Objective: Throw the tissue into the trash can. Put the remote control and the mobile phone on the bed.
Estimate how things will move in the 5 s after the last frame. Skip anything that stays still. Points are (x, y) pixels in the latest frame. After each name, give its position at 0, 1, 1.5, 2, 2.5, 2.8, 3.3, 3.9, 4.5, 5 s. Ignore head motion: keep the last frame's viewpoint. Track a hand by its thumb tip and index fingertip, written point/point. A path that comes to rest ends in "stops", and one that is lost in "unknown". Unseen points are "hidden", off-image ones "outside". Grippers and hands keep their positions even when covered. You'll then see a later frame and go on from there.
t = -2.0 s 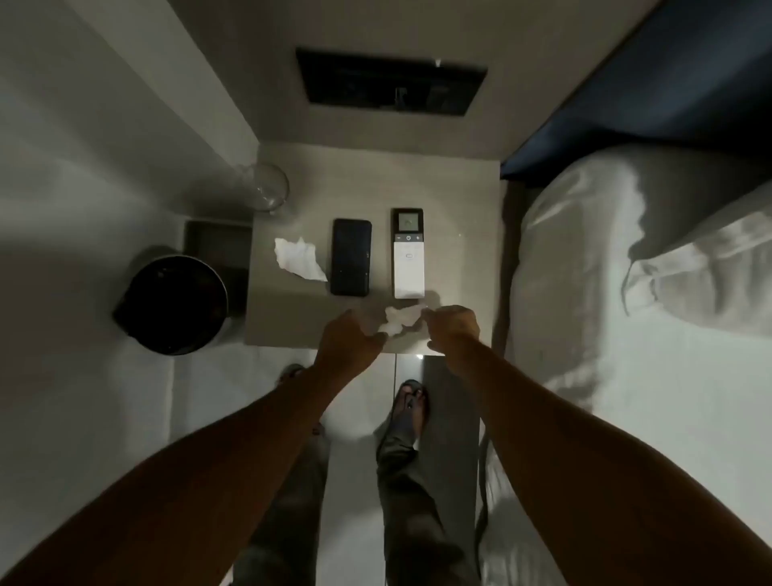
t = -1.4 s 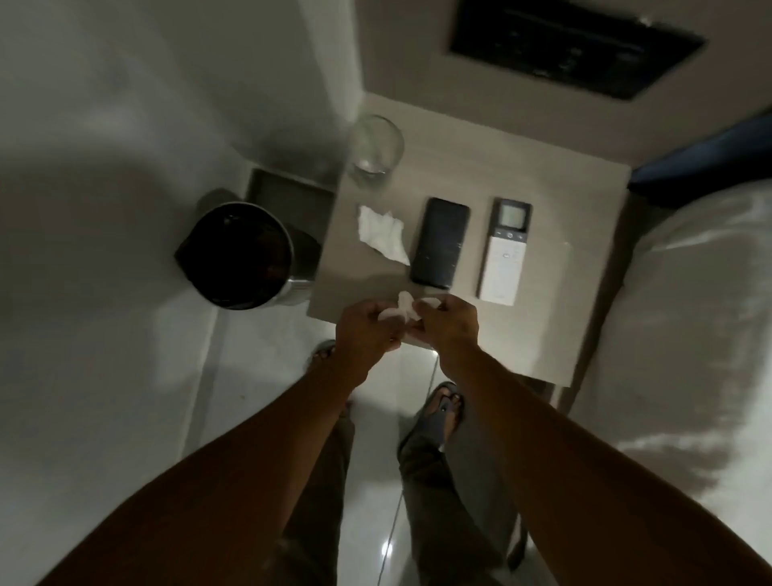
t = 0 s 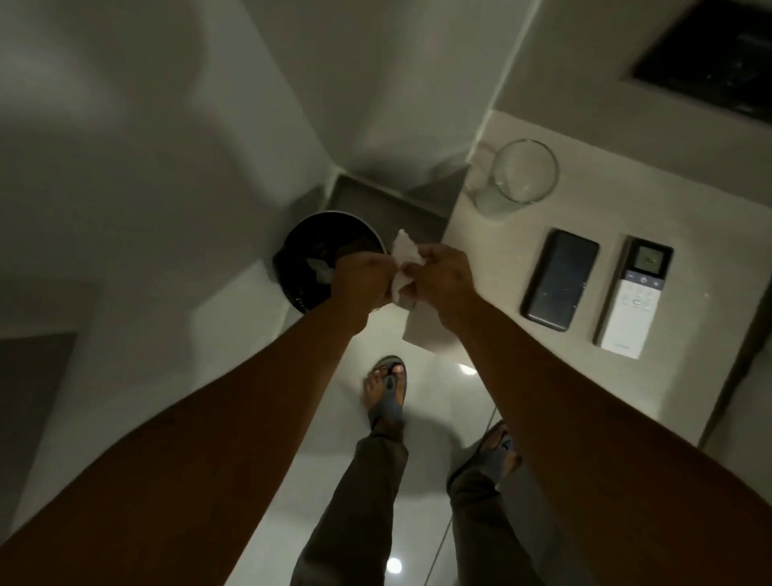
white and black remote control: (635, 297) (631, 297) (665, 308) outside outside outside stops
black mobile phone: (560, 279) (560, 279) (560, 279) (560, 279) (560, 279) (560, 279) (564, 270) outside outside outside
left hand: (390, 271)/(391, 268) (654, 271)/(647, 238) (687, 278)/(681, 260) outside outside outside (600, 260)/(564, 228) outside outside outside
right hand: (400, 265)/(408, 253) (597, 334)/(657, 324) (634, 337)/(691, 329) outside outside outside (525, 288)/(581, 287) outside outside outside

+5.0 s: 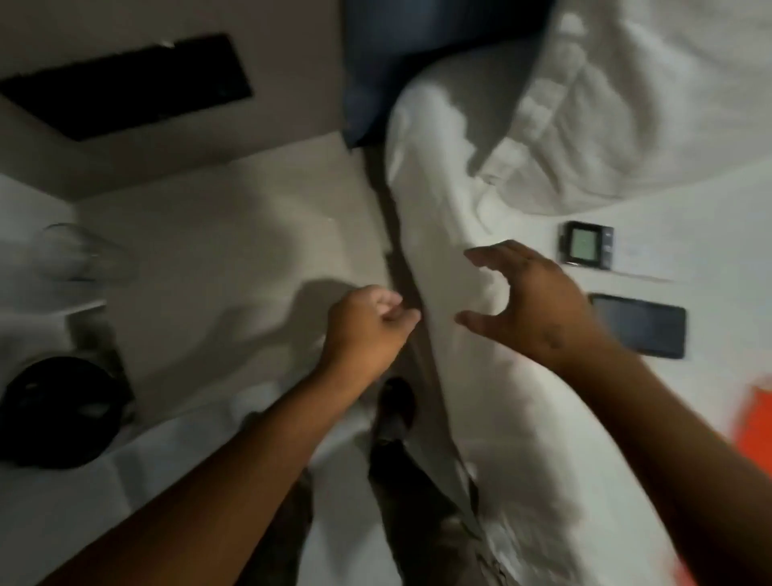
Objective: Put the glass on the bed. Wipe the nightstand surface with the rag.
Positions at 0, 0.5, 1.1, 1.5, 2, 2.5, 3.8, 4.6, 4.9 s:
clear drinking glass: (80, 255) (104, 258) (214, 243) (574, 359) (614, 388) (625, 386) stops
orange-red rag: outside outside outside outside outside outside (369, 286) (346, 241) (304, 311)
left hand: (416, 313)/(402, 307) (105, 322)/(69, 294) (234, 286)/(222, 240) (594, 420)/(574, 337) (612, 430)/(602, 350) outside (360, 261)/(352, 243) (218, 302)/(201, 268) (216, 302)/(200, 269)
right hand: (460, 321)/(469, 258) (123, 295)/(132, 243) (228, 287)/(246, 223) (567, 400)/(596, 326) (634, 425)/(656, 362) (767, 532)/outside (374, 308)/(383, 302) (313, 231)/(324, 201) (282, 325)/(279, 291)

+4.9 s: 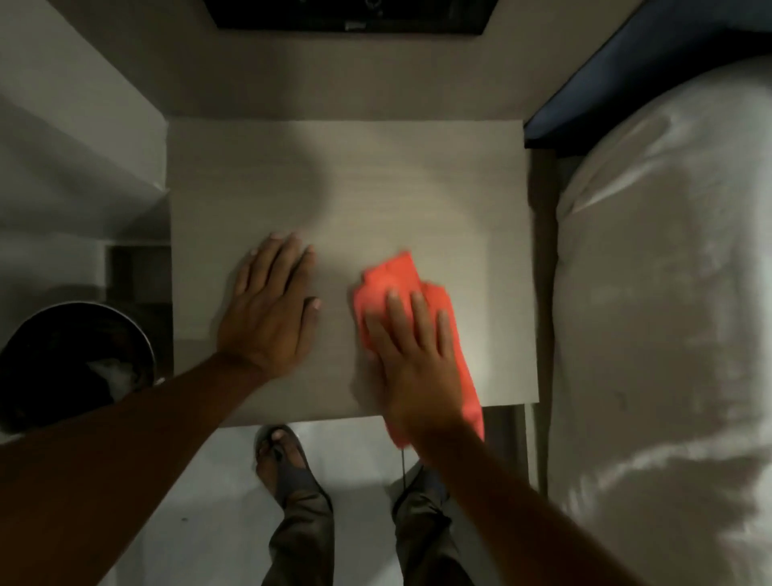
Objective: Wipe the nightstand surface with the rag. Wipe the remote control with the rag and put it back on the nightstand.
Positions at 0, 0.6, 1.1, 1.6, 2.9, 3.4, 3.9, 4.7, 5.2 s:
white and black remote control: outside outside outside outside outside outside outside outside (390, 308)
orange-red rag: (416, 338) (391, 220) (394, 236) (239, 220) (242, 295) (379, 306) (422, 311) stops
left hand: (313, 296)/(303, 246) (314, 291)/(303, 245) (331, 265)/(302, 222) (263, 232)/(250, 184) (276, 288)/(234, 241) (417, 316)/(400, 259) (659, 345)/(655, 289) outside (365, 288)/(385, 286)
right hand: (388, 351)/(394, 304) (347, 209)/(357, 173) (457, 200)/(459, 165) (458, 194)/(465, 157) (455, 195)/(464, 157) (458, 194)/(464, 160) outside outside (405, 339)/(430, 309)

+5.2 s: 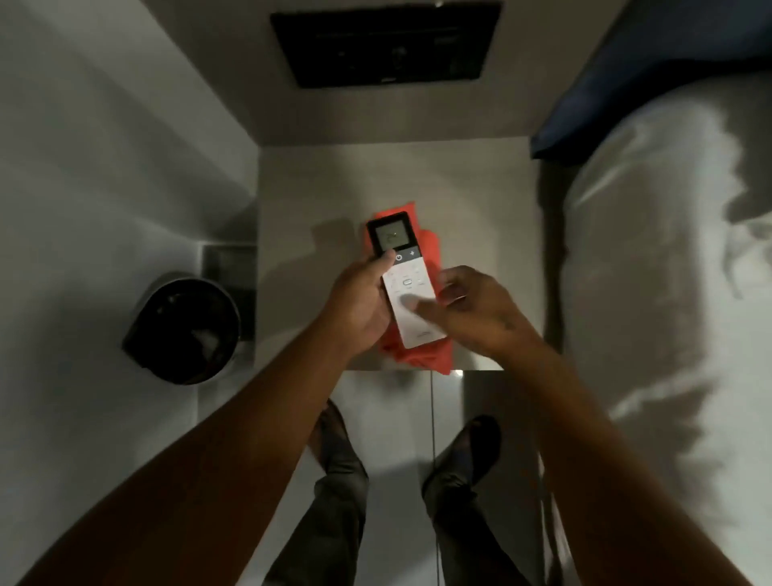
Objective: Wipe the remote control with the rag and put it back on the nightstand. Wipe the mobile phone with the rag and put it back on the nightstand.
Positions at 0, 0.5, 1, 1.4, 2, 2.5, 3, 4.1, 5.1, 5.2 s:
white and black remote control: (407, 279) (331, 281) (374, 261) (388, 254) (386, 223) (341, 279) (290, 243) hidden (291, 237) (291, 237)
black mobile phone: outside outside outside outside outside outside outside outside (518, 247) (450, 241)
orange-red rag: (425, 290) (386, 301) (387, 262) (407, 251) (376, 294) (375, 330) (408, 288) (466, 293) stops
left hand: (387, 261)/(404, 264) (316, 261)/(327, 260) (383, 275)/(393, 276) (391, 263)/(407, 266) (362, 254)/(375, 263) (328, 252)/(334, 266) (273, 219)/(278, 230) outside (511, 222)/(508, 201) (432, 207)/(441, 199)
right hand: (414, 297)/(436, 280) (394, 281)/(409, 255) (389, 250)/(390, 221) (400, 234)/(402, 207) (382, 284)/(384, 248) (381, 319)/(384, 284) (424, 273)/(434, 251) outside (544, 284)/(552, 286) (466, 277)/(468, 282)

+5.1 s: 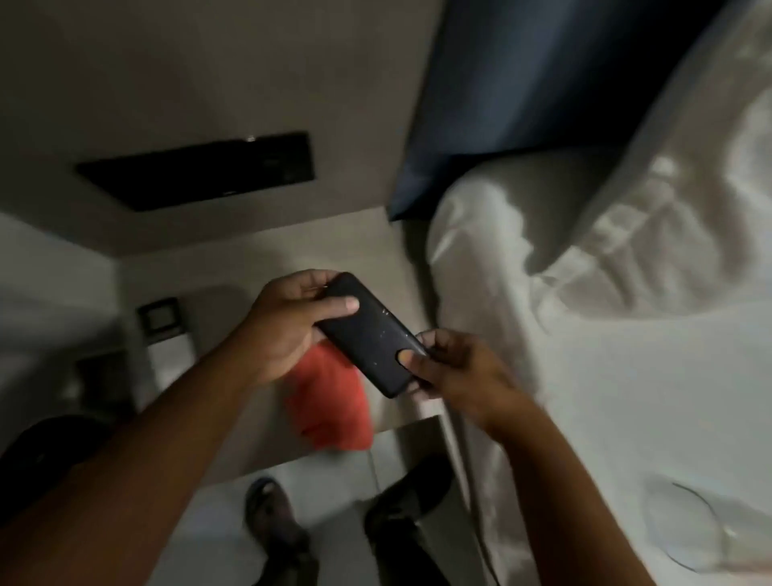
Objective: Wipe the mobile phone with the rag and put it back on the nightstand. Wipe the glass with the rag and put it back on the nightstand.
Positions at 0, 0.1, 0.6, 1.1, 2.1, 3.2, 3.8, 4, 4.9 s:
black mobile phone: (370, 333) (315, 335) (225, 360) (277, 308) (281, 376) (262, 338) stops
clear drinking glass: (714, 529) (714, 529) hidden hidden hidden hidden hidden hidden (769, 554)
orange-red rag: (328, 396) (328, 396) (311, 364) (252, 386) (344, 467) (336, 378) (340, 372) (342, 365) (342, 365)
left hand: (360, 313)/(356, 289) (291, 306)/(300, 294) (198, 322)/(202, 320) (258, 312)/(268, 317) (253, 330)/(266, 323) (246, 302)/(240, 294) (246, 307)/(242, 295) (252, 302)/(238, 293) (689, 559)/(695, 478)
right hand: (402, 361)/(408, 361) (337, 365)/(339, 370) (315, 370)/(325, 331) (264, 357)/(258, 328) (316, 354)/(267, 394) (323, 351)/(338, 332) (328, 352)/(347, 329) (328, 348)/(351, 319) (713, 571)/(731, 497)

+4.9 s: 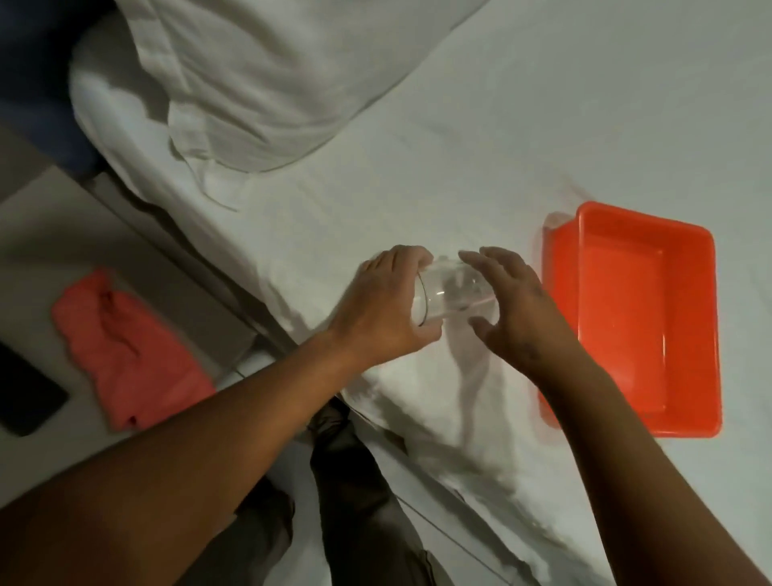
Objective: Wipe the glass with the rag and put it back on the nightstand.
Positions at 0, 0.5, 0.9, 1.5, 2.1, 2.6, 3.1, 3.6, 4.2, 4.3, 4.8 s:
clear drinking glass: (455, 290) (158, 295) outside outside outside outside outside outside outside stops
orange-red rag: (130, 353) (130, 353) (136, 353) outside (8, 365) (123, 413) (28, 344) (196, 380) (179, 345) (178, 340) (153, 313)
left hand: (442, 327)/(428, 262) (214, 303)/(185, 260) outside outside outside outside (9, 375)/outside (47, 314)/(3, 316) (70, 296)/outside (78, 306)/(3, 302) (144, 363)/(150, 338)
right hand: (471, 323)/(461, 260) (205, 350)/(220, 307) (88, 361)/(112, 306) outside outside (25, 348)/(14, 372) outside (138, 345)/(118, 370) (125, 323)/(154, 297) (119, 323)/(166, 295) (123, 304)/(124, 287)

